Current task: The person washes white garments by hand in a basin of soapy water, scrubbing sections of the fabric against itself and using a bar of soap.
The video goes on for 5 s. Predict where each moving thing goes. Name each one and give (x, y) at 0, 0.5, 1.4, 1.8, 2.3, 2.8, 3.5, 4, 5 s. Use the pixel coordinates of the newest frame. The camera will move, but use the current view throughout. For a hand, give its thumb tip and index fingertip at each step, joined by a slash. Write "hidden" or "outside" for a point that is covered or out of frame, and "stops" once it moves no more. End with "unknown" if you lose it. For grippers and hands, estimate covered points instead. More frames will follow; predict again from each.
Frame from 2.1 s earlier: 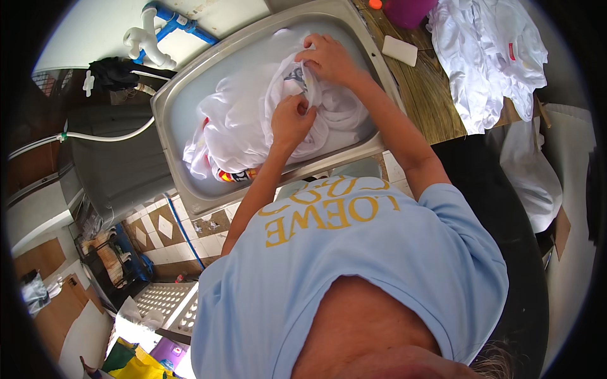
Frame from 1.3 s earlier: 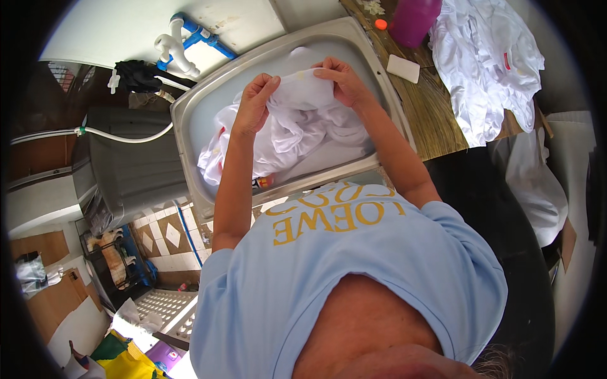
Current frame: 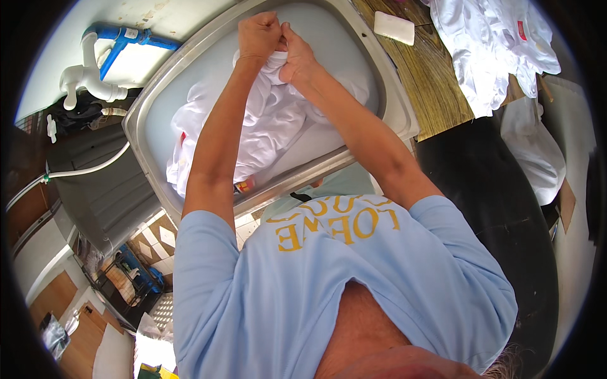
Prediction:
white printed T-shirt: (277, 102) (279, 88) (269, 82) (278, 91) (279, 82) (288, 90) (290, 99) (277, 87) (269, 87)
left hand: (285, 24)/(283, 29) (269, 11)/(269, 31) (202, 23)/(248, 14) (241, 78)/(234, 72) (237, 42)/(243, 45) (246, 60)/(242, 53) (289, 26)/(285, 37) (312, 19)/(303, 34) (200, 53)/(207, 65)
right hand: (288, 24)/(276, 37) (297, 16)/(300, 33) (294, 10)/(301, 32) (292, 5)/(301, 33) (301, 33)/(300, 31) (290, 37)/(290, 37) (284, 31)/(273, 39) (295, 25)/(291, 33) (291, 15)/(300, 23)

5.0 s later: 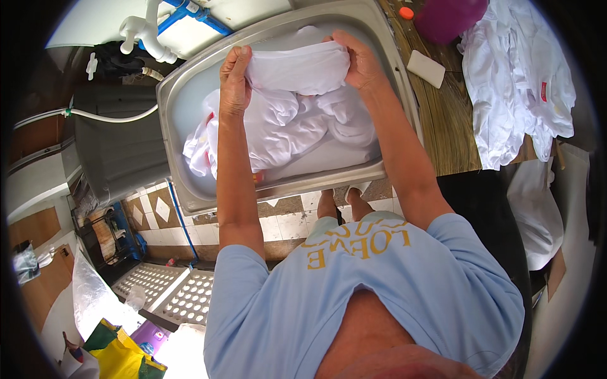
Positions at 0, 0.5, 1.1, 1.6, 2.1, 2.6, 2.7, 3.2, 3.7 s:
white printed T-shirt: (299, 95) (298, 90) (310, 91) (310, 91) (313, 92) (314, 96) stops
left hand: (246, 46)/(249, 59) (256, 61)/(254, 57) (334, 114)/(336, 105) (330, 120)/(329, 112) (317, 109)/(311, 109) (295, 103)/(290, 104) (293, 103)/(288, 104) (284, 100)/(288, 95) (280, 96)/(289, 94)
right hand: (335, 34)/(341, 43) (330, 46)/(340, 43) (323, 41)/(326, 36) (322, 39)/(327, 34) (326, 36)/(332, 32) (325, 38)/(330, 32) (323, 40)/(330, 33) (328, 45)/(328, 36) (342, 51)/(349, 53)

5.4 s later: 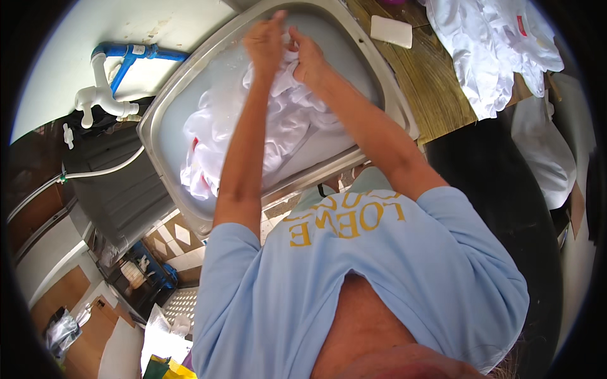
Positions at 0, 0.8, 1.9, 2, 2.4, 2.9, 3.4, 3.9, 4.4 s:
left hand: (282, 24)/(281, 38) (266, 78)/(252, 97) (271, 55)/(270, 52) (268, 55)/(269, 52) (250, 43)/(263, 49) (259, 63)/(261, 59) (259, 78)/(261, 75) (286, 101)/(281, 94) (252, 76)/(261, 79)
right hand: (289, 30)/(292, 43) (317, 37)/(331, 63) (300, 45)/(323, 63) (298, 46)/(321, 64) (296, 48)/(321, 64) (293, 64)/(321, 73) (290, 72)/(319, 82) (304, 34)/(314, 59) (303, 38)/(305, 46)

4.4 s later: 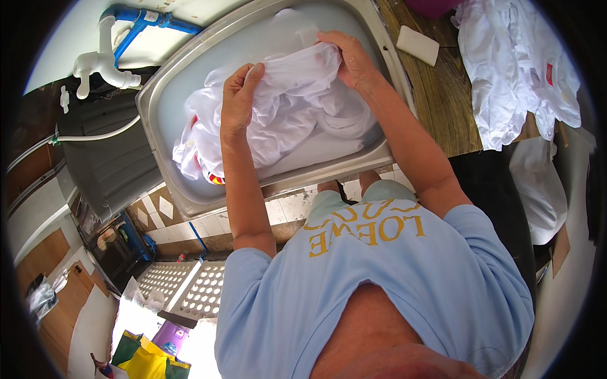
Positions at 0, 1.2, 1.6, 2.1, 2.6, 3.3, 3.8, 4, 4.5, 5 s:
white printed T-shirt: (299, 93) (305, 82) (302, 80) (308, 99) (312, 80) (303, 72) (300, 82) (281, 83) (292, 88) (277, 84)
white bar of soap: (417, 45) (410, 43) (405, 33) (277, 46) (394, 13) (419, 47) stops
left hand: (260, 66)/(269, 70) (263, 51)/(285, 51) (259, 51)/(281, 50) (273, 54)/(293, 49) (274, 52)/(300, 47) (272, 35)/(265, 43) (305, 18)/(313, 27) (355, 46)/(342, 56) (292, 9)/(293, 26) (328, 19)/(317, 31)
right hand: (321, 34)/(321, 43) (399, 52)/(401, 27) (406, 39)/(398, 21) (276, 45)/(272, 27) (375, 14)/(379, 2) (310, 29)/(320, 31) (315, 27)/(305, 27) (318, 29)/(300, 29) (316, 21)/(301, 31) (327, 18)/(305, 29)

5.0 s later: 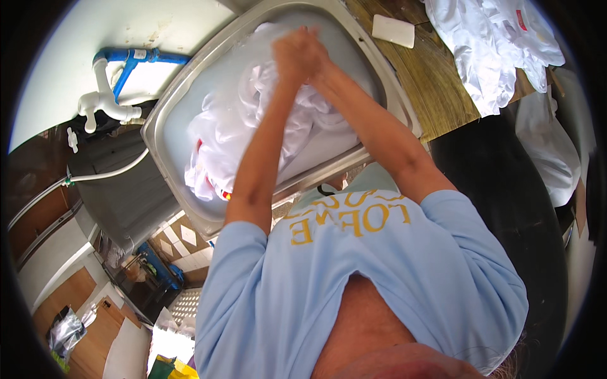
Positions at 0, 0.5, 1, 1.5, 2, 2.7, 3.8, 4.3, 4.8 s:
white printed T-shirt: (270, 95) (283, 87) (273, 89) (279, 85) (273, 78) (271, 78) (279, 83) (287, 87) (291, 90)
left hand: (304, 25)/(296, 38) (257, 40)/(250, 59) (334, 38)/(323, 43) (241, 27)/(243, 40) (238, 40)/(230, 46) (210, 46)/(232, 43) (326, 31)/(322, 49) (266, 19)/(266, 36) (266, 58)/(258, 61)
right hand: (303, 24)/(285, 39) (323, 11)/(318, 28) (311, 25)/(296, 40) (299, 14)/(289, 33) (299, 32)/(299, 33) (292, 20)/(288, 27) (306, 24)/(299, 35) (286, 28)/(283, 37) (306, 52)/(314, 46)

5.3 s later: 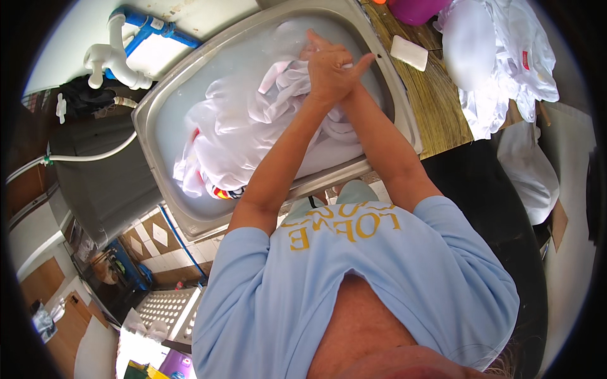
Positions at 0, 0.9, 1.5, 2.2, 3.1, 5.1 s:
white printed T-shirt: (283, 93) (299, 108) (298, 117) (303, 107) (328, 64) (289, 44)
left hand: (330, 43)/(327, 43) (253, 69)/(258, 63) (241, 115)/(241, 113) (252, 83)/(244, 91) (242, 61)/(248, 65) outside
right hand: (327, 41)/(310, 37) (325, 79)/(312, 77) (359, 127)/(355, 117) (319, 52)/(317, 41) outside unknown

